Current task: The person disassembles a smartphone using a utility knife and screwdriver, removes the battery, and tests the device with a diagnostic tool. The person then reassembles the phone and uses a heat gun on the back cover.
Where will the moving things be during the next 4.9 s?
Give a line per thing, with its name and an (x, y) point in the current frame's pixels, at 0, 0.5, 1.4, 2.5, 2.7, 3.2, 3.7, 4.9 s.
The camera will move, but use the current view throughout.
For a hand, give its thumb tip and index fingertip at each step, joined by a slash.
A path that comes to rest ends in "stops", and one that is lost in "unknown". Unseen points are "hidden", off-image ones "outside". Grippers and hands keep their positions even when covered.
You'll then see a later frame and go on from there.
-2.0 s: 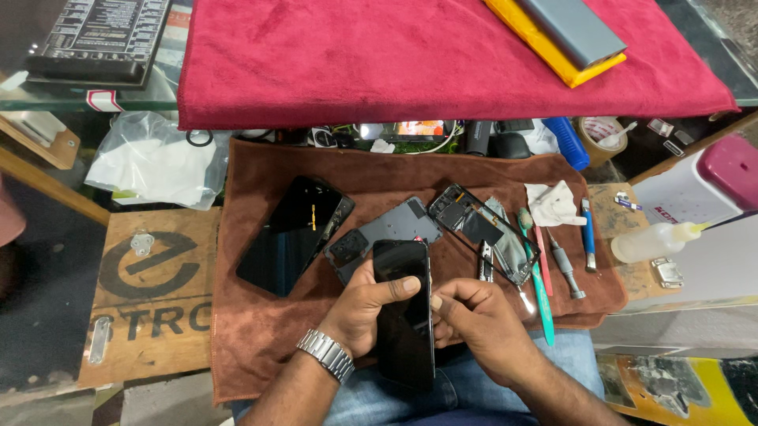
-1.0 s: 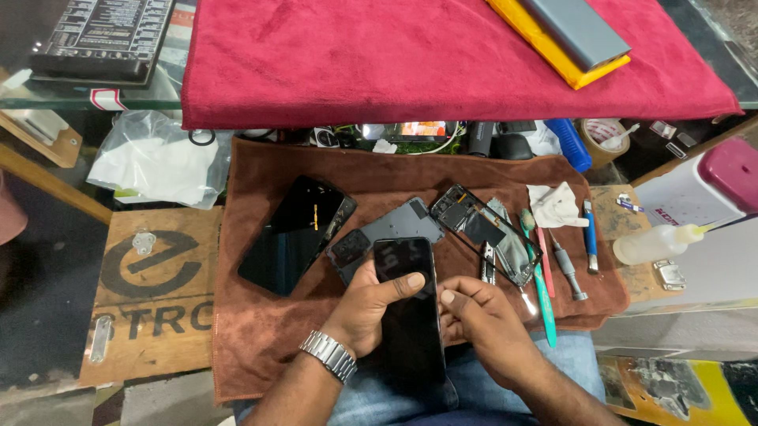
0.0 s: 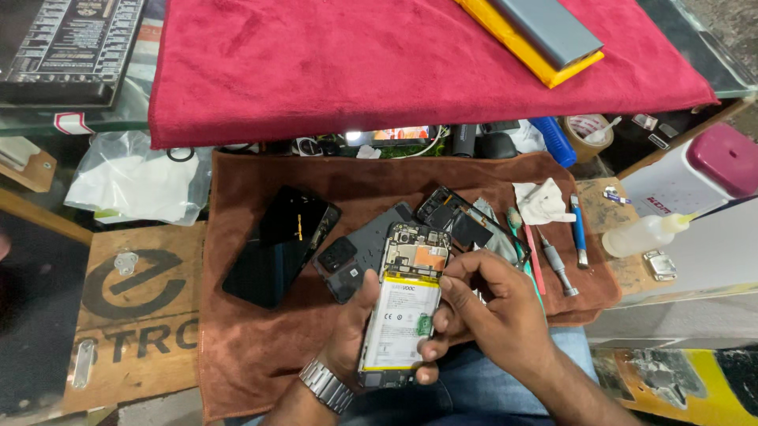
smartphone with exposed battery: (403, 305) (411, 307) (413, 306) (422, 310) (421, 313) (439, 325) stops
left hand: (361, 271)/(442, 285) (376, 275)/(447, 295) (389, 275)/(442, 303) (405, 284)/(449, 296) (409, 288)/(445, 277) (429, 324)/(452, 286) (428, 320)/(452, 296) (431, 305)/(450, 285)
right hand: (444, 285)/(448, 282) (446, 286)/(447, 277) (443, 286)/(447, 286) (442, 299)/(441, 293) (435, 315)/(428, 301) (456, 335)/(451, 319) (453, 337)/(448, 321) (468, 306)/(454, 285)

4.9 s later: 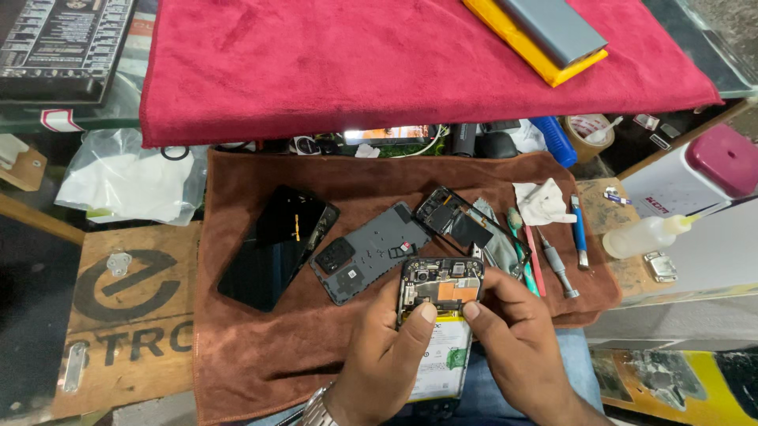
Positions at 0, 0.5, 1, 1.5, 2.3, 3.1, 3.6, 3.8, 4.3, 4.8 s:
smartphone with exposed battery: (441, 327) (436, 327) (410, 279) (393, 299) (392, 320) (397, 333) stops
left hand: (430, 307)/(449, 286) (417, 313)/(438, 282) (362, 261)/(397, 239) (387, 267)/(389, 253) (376, 291)/(390, 251) (398, 290)/(395, 270) stops
right hand: (466, 308)/(453, 286) (456, 305)/(448, 289) (407, 356)/(426, 269) (402, 383)/(410, 286) (415, 384)/(395, 326) (422, 316)/(412, 327) stops

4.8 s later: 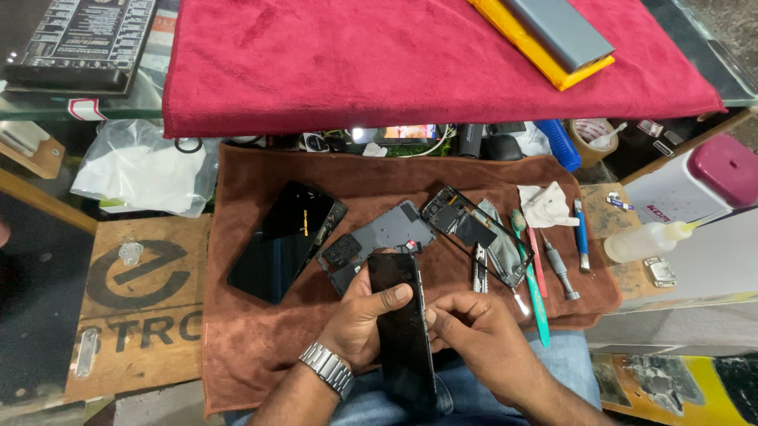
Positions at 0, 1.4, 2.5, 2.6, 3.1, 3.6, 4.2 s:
left hand: (406, 286)/(405, 267) (409, 286)/(408, 274) stops

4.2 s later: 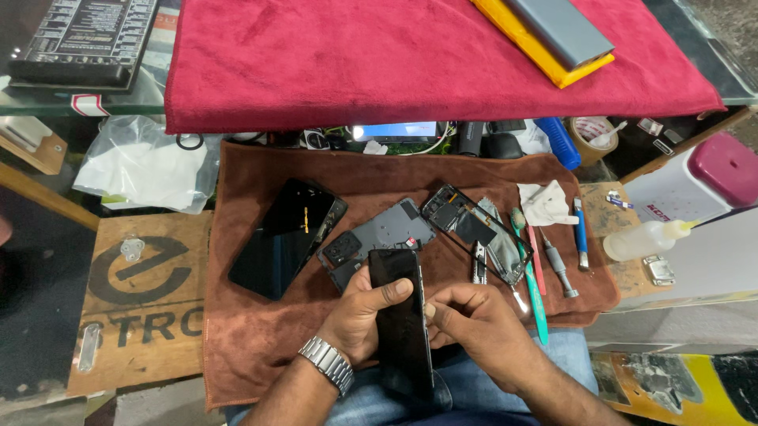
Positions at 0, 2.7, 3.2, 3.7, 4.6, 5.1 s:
smartphone with exposed battery: (403, 325) (517, 317) (506, 371) (525, 339) (506, 274) (509, 275)
braided charging cable with white plug: hidden (295, 403) (405, 369) (450, 384) (463, 335) (463, 339)
left hand: (408, 282)/(408, 277) outside (387, 388)/(378, 389) (446, 419)/(406, 355) (462, 334)/(473, 323) (462, 338)/(467, 335)
right hand: (429, 308)/(418, 314) (556, 284)/(458, 270) (534, 326)/(438, 342) (566, 295)/(481, 283) (551, 246)/(493, 221) (558, 252)/(494, 221)

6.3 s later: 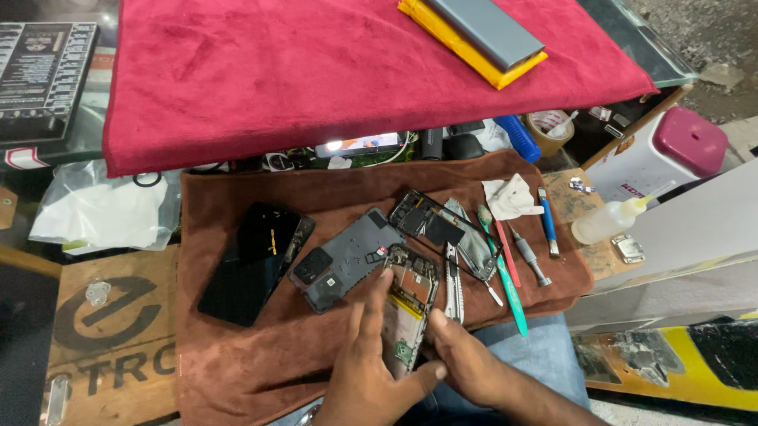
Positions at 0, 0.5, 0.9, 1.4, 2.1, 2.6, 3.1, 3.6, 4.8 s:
smartphone with exposed battery: (406, 314) (368, 321) (374, 319) (364, 303) (352, 295) stops
braided charging cable with white plug: (389, 399) (349, 411) stops
left hand: (440, 368)/(379, 273) (334, 327)/(409, 326) (328, 292)/(402, 301) (315, 280)/(386, 279) (304, 284)/(367, 273) (304, 283)/(364, 276) stops
right hand: (437, 310)/(396, 292) (425, 316)/(403, 295) (429, 318)/(408, 304) (400, 353)/(399, 276) (383, 376)/(387, 275) stops

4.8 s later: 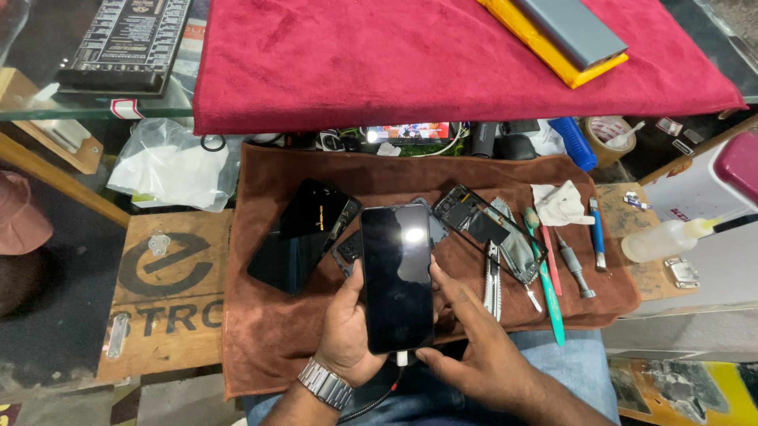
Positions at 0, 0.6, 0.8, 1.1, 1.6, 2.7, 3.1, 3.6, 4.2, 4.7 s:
smartphone with exposed battery: (398, 278) (398, 276) (397, 276) (397, 276) (397, 275) (394, 275) (360, 266) (373, 267) (372, 264) (383, 304)
braided charging cable with white plug: (396, 385) (396, 385) (396, 385) (396, 385) (396, 385) (396, 385) (397, 357) (420, 345) (424, 339) (447, 364)
left hand: (354, 260)/(408, 264) (355, 256)/(409, 256) (355, 256)/(408, 257) (355, 256)/(408, 256) (356, 256)/(412, 257) (348, 255)/(408, 252) (311, 260)/(381, 249) (330, 257)/(368, 237) (317, 252)/(375, 235) (333, 265)/(392, 249)
right hand: (420, 357)/(435, 263) (422, 354)/(434, 260) (421, 354)/(434, 260) (421, 355)/(434, 262) (420, 354)/(434, 260) (419, 353)/(438, 259) (404, 344)/(386, 350) (424, 324)/(413, 349) (428, 318)/(418, 342) (459, 310)/(462, 313)

